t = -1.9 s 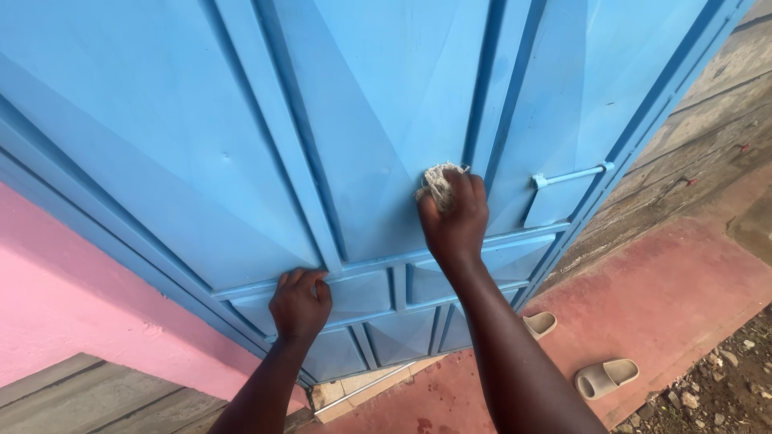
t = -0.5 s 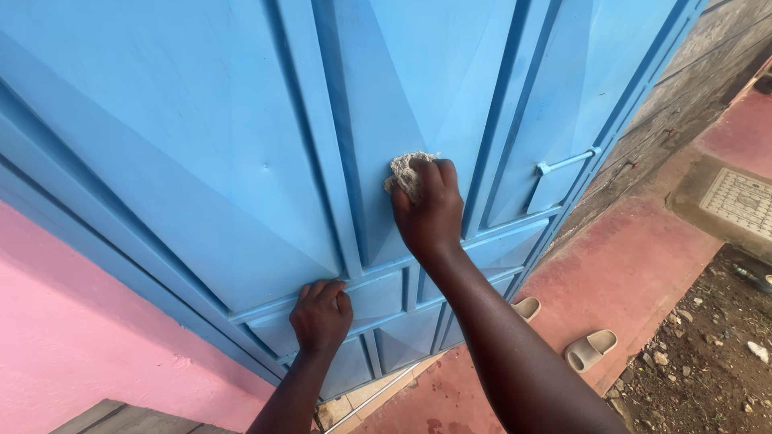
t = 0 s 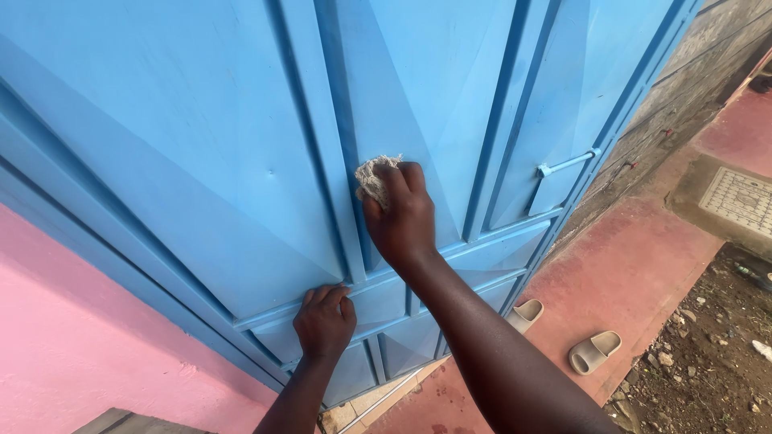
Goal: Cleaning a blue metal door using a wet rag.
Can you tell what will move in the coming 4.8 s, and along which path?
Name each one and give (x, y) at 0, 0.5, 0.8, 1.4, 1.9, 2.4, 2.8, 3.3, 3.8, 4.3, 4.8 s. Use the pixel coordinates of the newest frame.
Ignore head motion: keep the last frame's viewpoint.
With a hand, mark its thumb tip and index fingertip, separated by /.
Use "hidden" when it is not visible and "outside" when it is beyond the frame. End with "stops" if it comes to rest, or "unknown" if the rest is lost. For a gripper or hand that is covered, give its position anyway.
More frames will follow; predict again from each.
crumpled off-white rag: (375, 177) (384, 191) (374, 224) (431, 174) (450, 176) (416, 224) (481, 186) (416, 235) (411, 188) (376, 266) (400, 274)
right hand: (372, 194)/(379, 167) (382, 206)/(386, 181) (375, 243)/(375, 218) (427, 185)/(441, 158) (441, 195)/(452, 168) (413, 237)/(422, 213) (475, 197)/(489, 176) (407, 246)/(424, 226) (405, 202)/(414, 175) (376, 282)/(376, 256) (393, 284)/(409, 268)

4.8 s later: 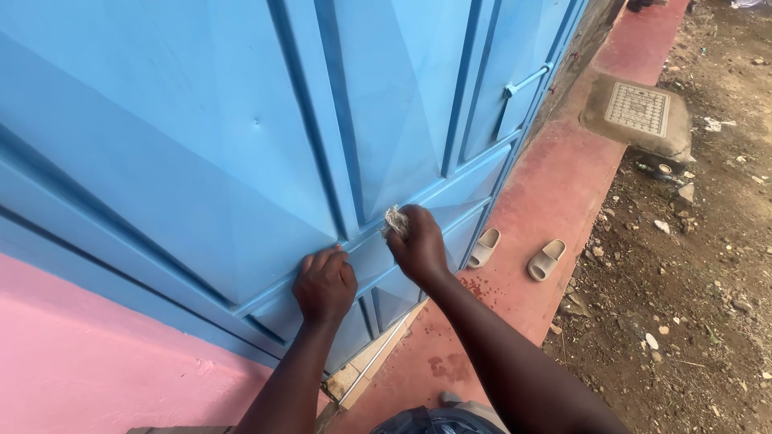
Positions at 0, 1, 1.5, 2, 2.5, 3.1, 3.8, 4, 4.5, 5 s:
crumpled off-white rag: (396, 221) (383, 220) (388, 223) (406, 217) (421, 214) (400, 227) (444, 196) (424, 208) (378, 244) (378, 241)
right hand: (391, 231)/(402, 213) (379, 229)/(388, 214) (386, 227)/(394, 219) (400, 223)/(410, 215) (414, 219)/(423, 211) (396, 230)/(403, 220) (436, 199)/(446, 192) (418, 209)/(426, 203) (371, 248)/(380, 240) (369, 245)/(380, 233)

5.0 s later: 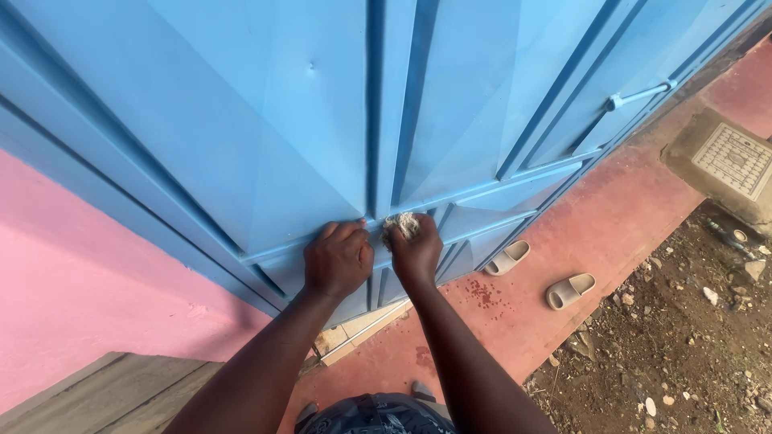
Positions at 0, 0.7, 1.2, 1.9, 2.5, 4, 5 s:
crumpled off-white rag: (404, 225) (428, 221) (416, 223) (422, 218) (409, 221) (436, 252) (516, 251)
right hand: (393, 227)/(409, 218) (416, 221)/(428, 216) (406, 225)/(421, 219) (411, 221)/(423, 214) (399, 223)/(411, 217) (424, 250)/(436, 248) (506, 248)/(520, 247)

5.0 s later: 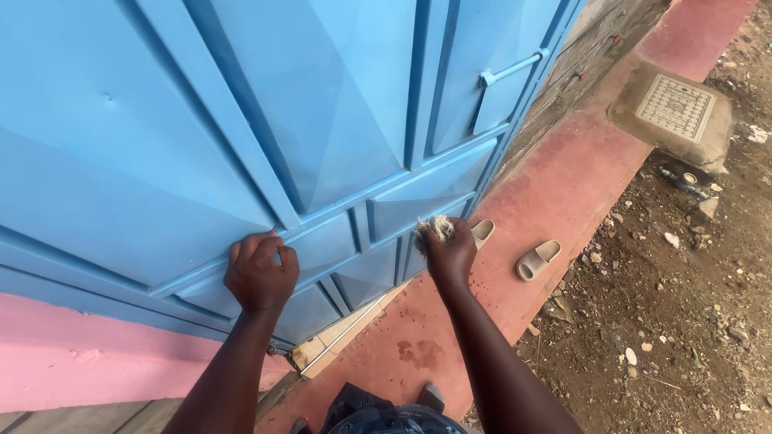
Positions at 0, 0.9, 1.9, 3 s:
crumpled off-white rag: (437, 229) (455, 192) (444, 168) (438, 174)
left hand: (277, 245)/(279, 243) (387, 223)/(384, 202) (384, 196)/(384, 192) (383, 195)/(383, 192)
right hand: (426, 228)/(440, 225) (444, 193)/(456, 188) (436, 173)/(445, 166) (429, 181)/(438, 171)

